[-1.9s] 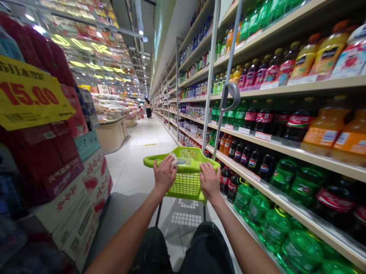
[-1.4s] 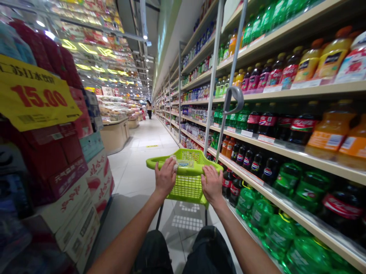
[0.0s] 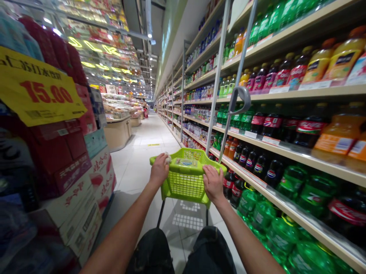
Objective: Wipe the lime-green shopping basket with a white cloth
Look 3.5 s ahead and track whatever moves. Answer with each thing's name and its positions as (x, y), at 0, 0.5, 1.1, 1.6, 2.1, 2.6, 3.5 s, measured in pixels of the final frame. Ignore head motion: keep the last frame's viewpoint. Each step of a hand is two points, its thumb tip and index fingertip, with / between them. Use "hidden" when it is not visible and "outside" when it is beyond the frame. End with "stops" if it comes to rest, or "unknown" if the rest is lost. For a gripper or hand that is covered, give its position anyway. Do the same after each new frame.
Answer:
lime-green wheeled shopping basket: (186, 175) (188, 176) (188, 175) (188, 175) (186, 173) (185, 175) (180, 168)
white cloth: (168, 159) (176, 158) (178, 158) (183, 159) (170, 159) (185, 164) (200, 167)
left hand: (170, 165)/(174, 157) (177, 164)/(180, 157) (176, 164)/(179, 157) (180, 164)/(182, 158) (172, 160)/(174, 158) (184, 170)/(187, 164) (194, 175)/(198, 169)
right hand: (205, 175)/(202, 168) (204, 175)/(200, 168) (206, 175)/(203, 167) (207, 174)/(203, 166) (209, 169)/(206, 164) (197, 167)/(193, 162) (207, 172)/(205, 168)

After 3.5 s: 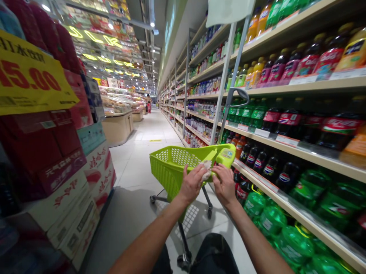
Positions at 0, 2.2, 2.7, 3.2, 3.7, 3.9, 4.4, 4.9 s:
lime-green wheeled shopping basket: (182, 169) (188, 174) (187, 174) (187, 174) (190, 171) (187, 173) (185, 172) (182, 170)
white cloth: (206, 169) (225, 165) (211, 173) (215, 171) (209, 174) (224, 167) (233, 157) (226, 158)
right hand: (214, 175)/(211, 171) (230, 174)/(223, 163) (214, 181)/(206, 173) (217, 183)/(209, 176) (210, 187)/(202, 182) (221, 183)/(215, 174) (229, 175)/(223, 165) (225, 167)/(217, 159)

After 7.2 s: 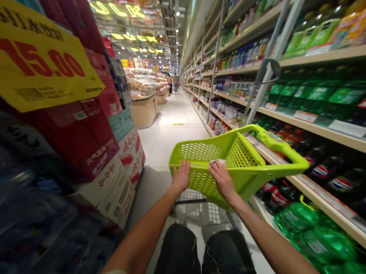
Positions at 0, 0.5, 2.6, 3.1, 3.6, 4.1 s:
white cloth: (218, 164) (183, 166) (201, 182) (211, 182) (218, 178) (224, 172)
left hand: (184, 178)/(187, 162) (169, 173)/(175, 161) unknown
right hand: (215, 174)/(207, 168) (179, 181)/(174, 178) (201, 191)/(194, 187) (210, 192)/(203, 187) (218, 191)/(210, 185) (225, 188)/(217, 181)

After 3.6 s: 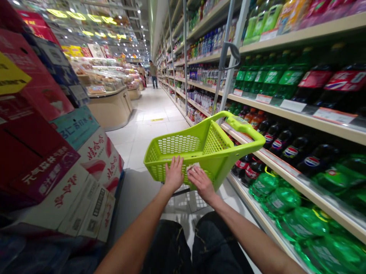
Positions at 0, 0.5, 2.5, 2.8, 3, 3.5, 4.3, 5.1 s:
white cloth: (194, 167) (199, 160) (262, 144) (234, 170) (259, 146) (252, 145) (228, 164) (213, 165)
right hand: (195, 180)/(187, 176) (201, 176)/(193, 171) (257, 155)/(255, 144) (239, 177)/(231, 170) (256, 159)/(252, 147) (247, 159)/(244, 149) (231, 173)/(224, 166) (216, 173)/(208, 167)

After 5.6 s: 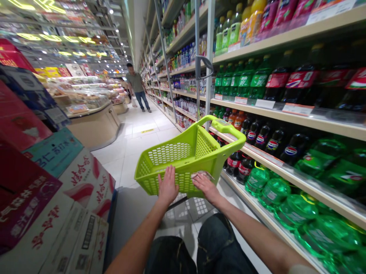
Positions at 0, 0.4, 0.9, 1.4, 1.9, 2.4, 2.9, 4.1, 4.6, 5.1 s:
white cloth: (200, 175) (194, 174) (184, 181) (169, 184) (164, 185) (176, 173) (190, 161) (217, 158) (237, 149) (239, 147)
left hand: (176, 183)/(174, 167) (172, 185)/(170, 168) (162, 188)/(161, 171) (141, 193)/(143, 174) (136, 192)/(141, 176) (155, 185)/(160, 171) (172, 181)/(177, 166) (198, 172)/(201, 157) (205, 171)/(209, 154) (206, 172)/(211, 155)
right hand: (198, 182)/(190, 179) (191, 183)/(183, 180) (182, 189)/(175, 187) (163, 195)/(157, 192) (157, 196)/(153, 194) (179, 184)/(172, 181) (195, 176)/(186, 171) (222, 169)/(214, 162) (240, 160)/(233, 150) (242, 156)/(236, 146)

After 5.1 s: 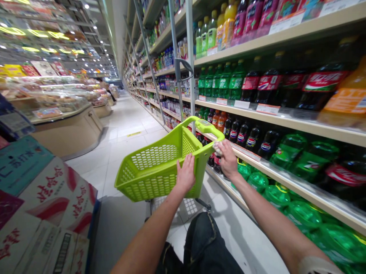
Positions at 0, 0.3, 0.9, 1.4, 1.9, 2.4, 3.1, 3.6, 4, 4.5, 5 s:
white cloth: (218, 148) (205, 164) (200, 166) (195, 163) (176, 168) (152, 174) (142, 198) (154, 189) (168, 182) (181, 168) (213, 142)
left hand: (190, 174)/(194, 157) (188, 176)/(192, 158) (178, 182)/(180, 164) (165, 186)/(165, 168) (155, 191)/(156, 173) (132, 196)/(132, 180) (114, 205)/(121, 186) (131, 197)/(135, 180) (146, 192)/(150, 174) (164, 184)/(168, 167) (173, 181)/(175, 163)
right hand: (222, 156)/(215, 147) (212, 168)/(203, 161) (206, 174)/(197, 168) (198, 175)/(191, 167) (177, 179)/(167, 174) (156, 187)/(147, 185) (133, 208)/(129, 207) (156, 195)/(148, 193) (171, 188)/(162, 186) (188, 178)/(179, 173) (218, 155)/(211, 146)

